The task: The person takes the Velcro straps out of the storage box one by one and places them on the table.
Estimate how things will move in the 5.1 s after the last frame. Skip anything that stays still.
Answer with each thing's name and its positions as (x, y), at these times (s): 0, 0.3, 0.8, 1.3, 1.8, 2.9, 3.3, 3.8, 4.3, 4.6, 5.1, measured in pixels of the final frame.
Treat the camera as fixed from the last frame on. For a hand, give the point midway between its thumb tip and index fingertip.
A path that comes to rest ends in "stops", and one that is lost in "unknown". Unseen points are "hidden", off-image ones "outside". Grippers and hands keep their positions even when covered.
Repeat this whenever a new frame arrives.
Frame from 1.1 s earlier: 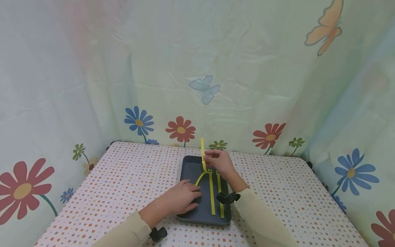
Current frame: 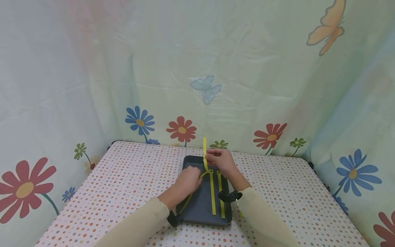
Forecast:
yellow Velcro strap: (205, 155) (209, 154) (217, 153) (220, 151) (221, 154) (227, 161) (231, 165) (238, 173) (245, 183) (248, 187) (249, 193)
yellow Velcro strap: (192, 193) (194, 192) (197, 193) (200, 196) stops
left hand: (208, 181) (208, 183) (210, 186) (211, 183) (209, 186) (189, 178) (190, 186) stops
right hand: (215, 153) (217, 152) (225, 150) (228, 149) (230, 150) (239, 158) (242, 162) (249, 168) (256, 177) (259, 181) (260, 187)

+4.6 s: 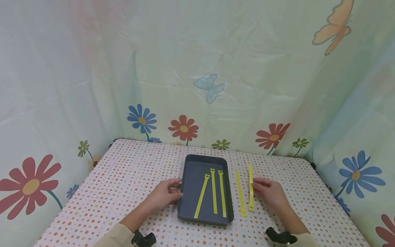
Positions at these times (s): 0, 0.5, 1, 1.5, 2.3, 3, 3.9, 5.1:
right hand: (260, 181) (261, 187) (261, 190) (260, 190) (257, 183) (228, 176) (211, 187) (209, 196)

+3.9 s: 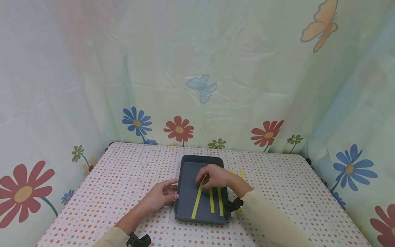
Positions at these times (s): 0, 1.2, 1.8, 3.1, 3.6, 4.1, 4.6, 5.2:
yellow Velcro strap: (198, 196) (197, 197) (196, 197) (198, 185) (202, 182) (203, 179) (209, 176) (214, 176)
right hand: (207, 187) (206, 196) (206, 196) (204, 185) (208, 183) (209, 178) (214, 170) (220, 168)

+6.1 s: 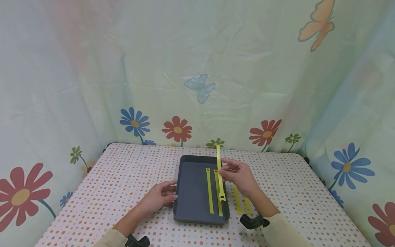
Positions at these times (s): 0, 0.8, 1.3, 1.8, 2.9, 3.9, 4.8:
yellow Velcro strap: (220, 173) (237, 181) (247, 189) (253, 192) (253, 192) (253, 192) (249, 175)
right hand: (228, 166) (245, 172) (255, 180) (261, 183) (262, 186) (264, 186) (248, 179)

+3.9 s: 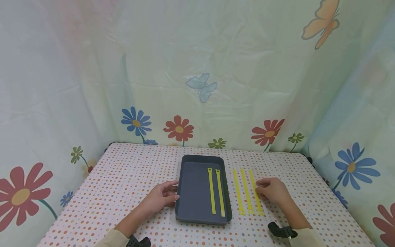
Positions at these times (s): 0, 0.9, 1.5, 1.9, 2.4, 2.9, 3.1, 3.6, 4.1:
yellow Velcro strap: (256, 192) (252, 175) stops
right hand: (267, 187) (251, 179) (237, 176) (229, 175) (222, 177) (219, 184) (219, 187) (218, 190) (219, 191)

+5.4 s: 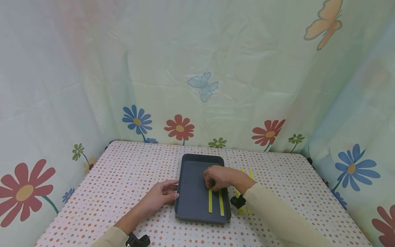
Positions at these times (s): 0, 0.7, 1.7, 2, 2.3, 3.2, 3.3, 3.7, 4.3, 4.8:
yellow Velcro strap: (210, 191) (210, 190) (207, 188) (204, 185) (201, 179) (208, 169) (209, 168) (214, 166) (217, 167) (218, 168)
right hand: (219, 190) (219, 191) (218, 188) (214, 185) (210, 179) (215, 165) (216, 164) (221, 161) (224, 161) (227, 161)

